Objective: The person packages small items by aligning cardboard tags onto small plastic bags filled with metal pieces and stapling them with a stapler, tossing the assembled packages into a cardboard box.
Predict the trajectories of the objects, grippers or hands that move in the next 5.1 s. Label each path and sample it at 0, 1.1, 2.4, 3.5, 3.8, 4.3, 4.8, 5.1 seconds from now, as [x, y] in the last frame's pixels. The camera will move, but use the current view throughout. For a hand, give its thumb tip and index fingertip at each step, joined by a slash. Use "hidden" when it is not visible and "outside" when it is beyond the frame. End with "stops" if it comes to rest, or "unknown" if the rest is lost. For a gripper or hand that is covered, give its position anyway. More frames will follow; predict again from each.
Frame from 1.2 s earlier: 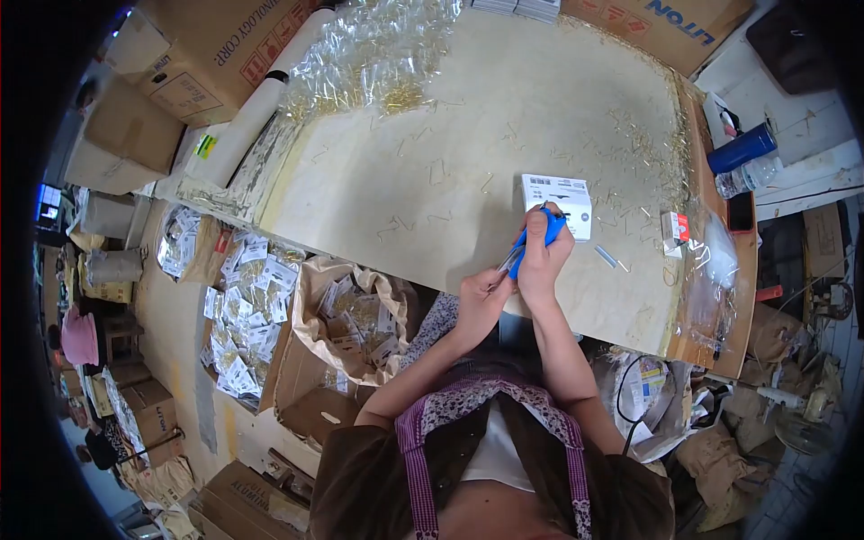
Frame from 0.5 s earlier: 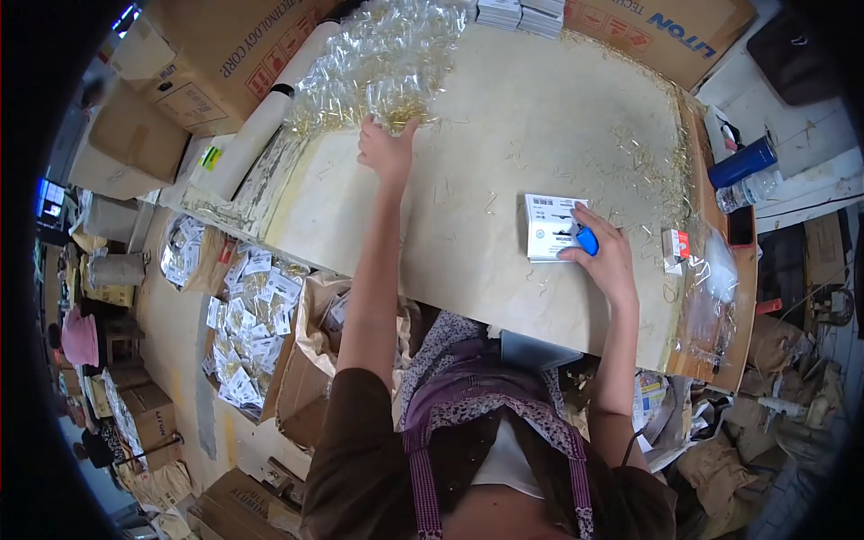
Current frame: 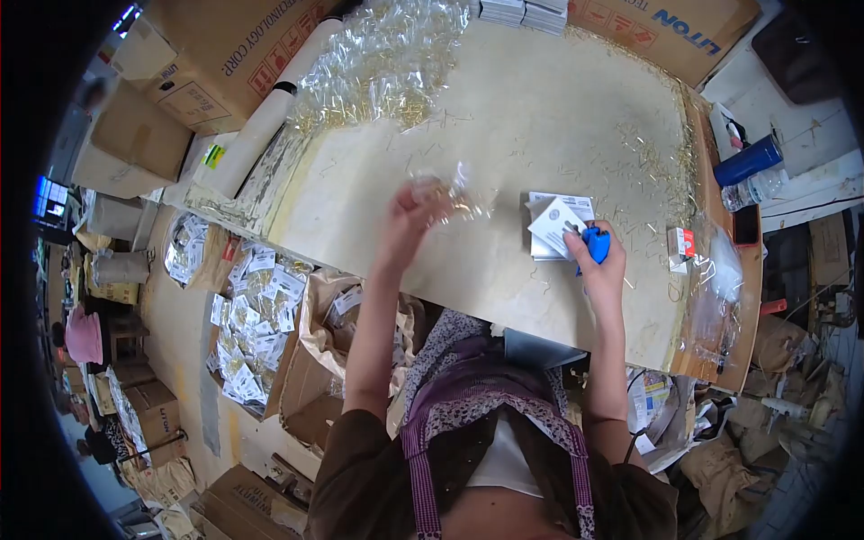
blue stapler: [594, 244] [560, 242] [584, 239] [544, 267] [574, 259] [604, 256] [562, 247] [574, 243]
small clear bag of brass pieces: [454, 198] [521, 291] hidden hidden hidden hidden hidden hidden
white cardboard tag: [555, 225] [518, 264] hidden hidden hidden hidden hidden hidden
small clear bag of brass pieces: hidden hidden hidden [504, 256] [486, 250] [478, 257] [510, 286] [516, 285]
white cardboard tag: hidden [560, 229] [560, 229] [560, 229] [564, 242] [561, 242] [517, 256] [523, 262]
left hand: [441, 198]/[440, 180] [510, 288]/[514, 279] [408, 162]/[388, 147] [480, 252]/[497, 244] [455, 239]/[477, 230] [473, 259]/[474, 243] [506, 277]/[510, 263] [505, 276]/[512, 270]
right hand: [569, 235]/[581, 233] [562, 208]/[549, 226] [564, 244]/[582, 218] [524, 249]/[529, 252] [547, 254]/[561, 239] [575, 254]/[593, 241] [534, 254]/[546, 244] [571, 211]/[560, 220]

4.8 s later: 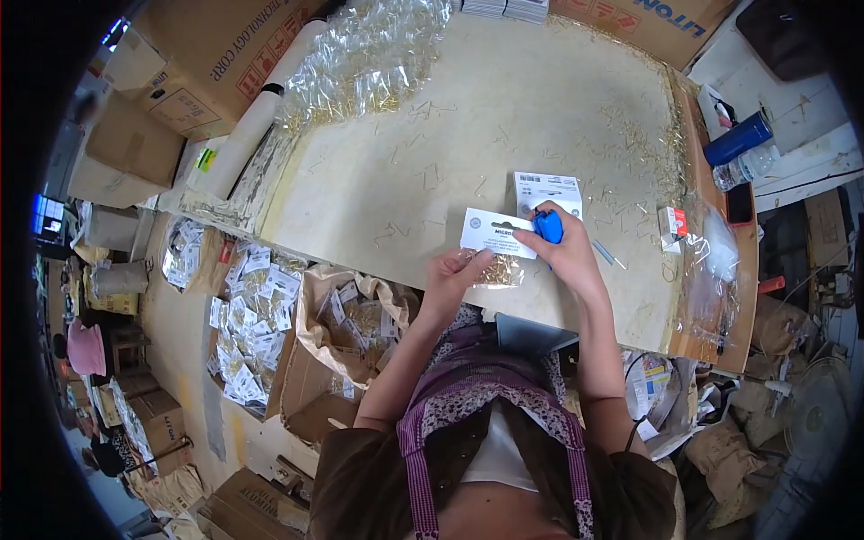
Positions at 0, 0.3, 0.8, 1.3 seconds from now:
blue stapler: [547, 227] [559, 222] [545, 235] [527, 240]
small clear bag of brass pieces: [497, 269] [503, 268] [513, 276] [501, 274]
white cardboard tag: [497, 234] [504, 240] [513, 253] [504, 258]
left hand: [492, 260]/[496, 246] [492, 259]/[499, 253] [507, 271]/[513, 273] [505, 275]/[511, 277]
right hand: [519, 235]/[531, 225] [553, 190]/[544, 200] [548, 208]/[537, 214] [520, 218]/[522, 222]

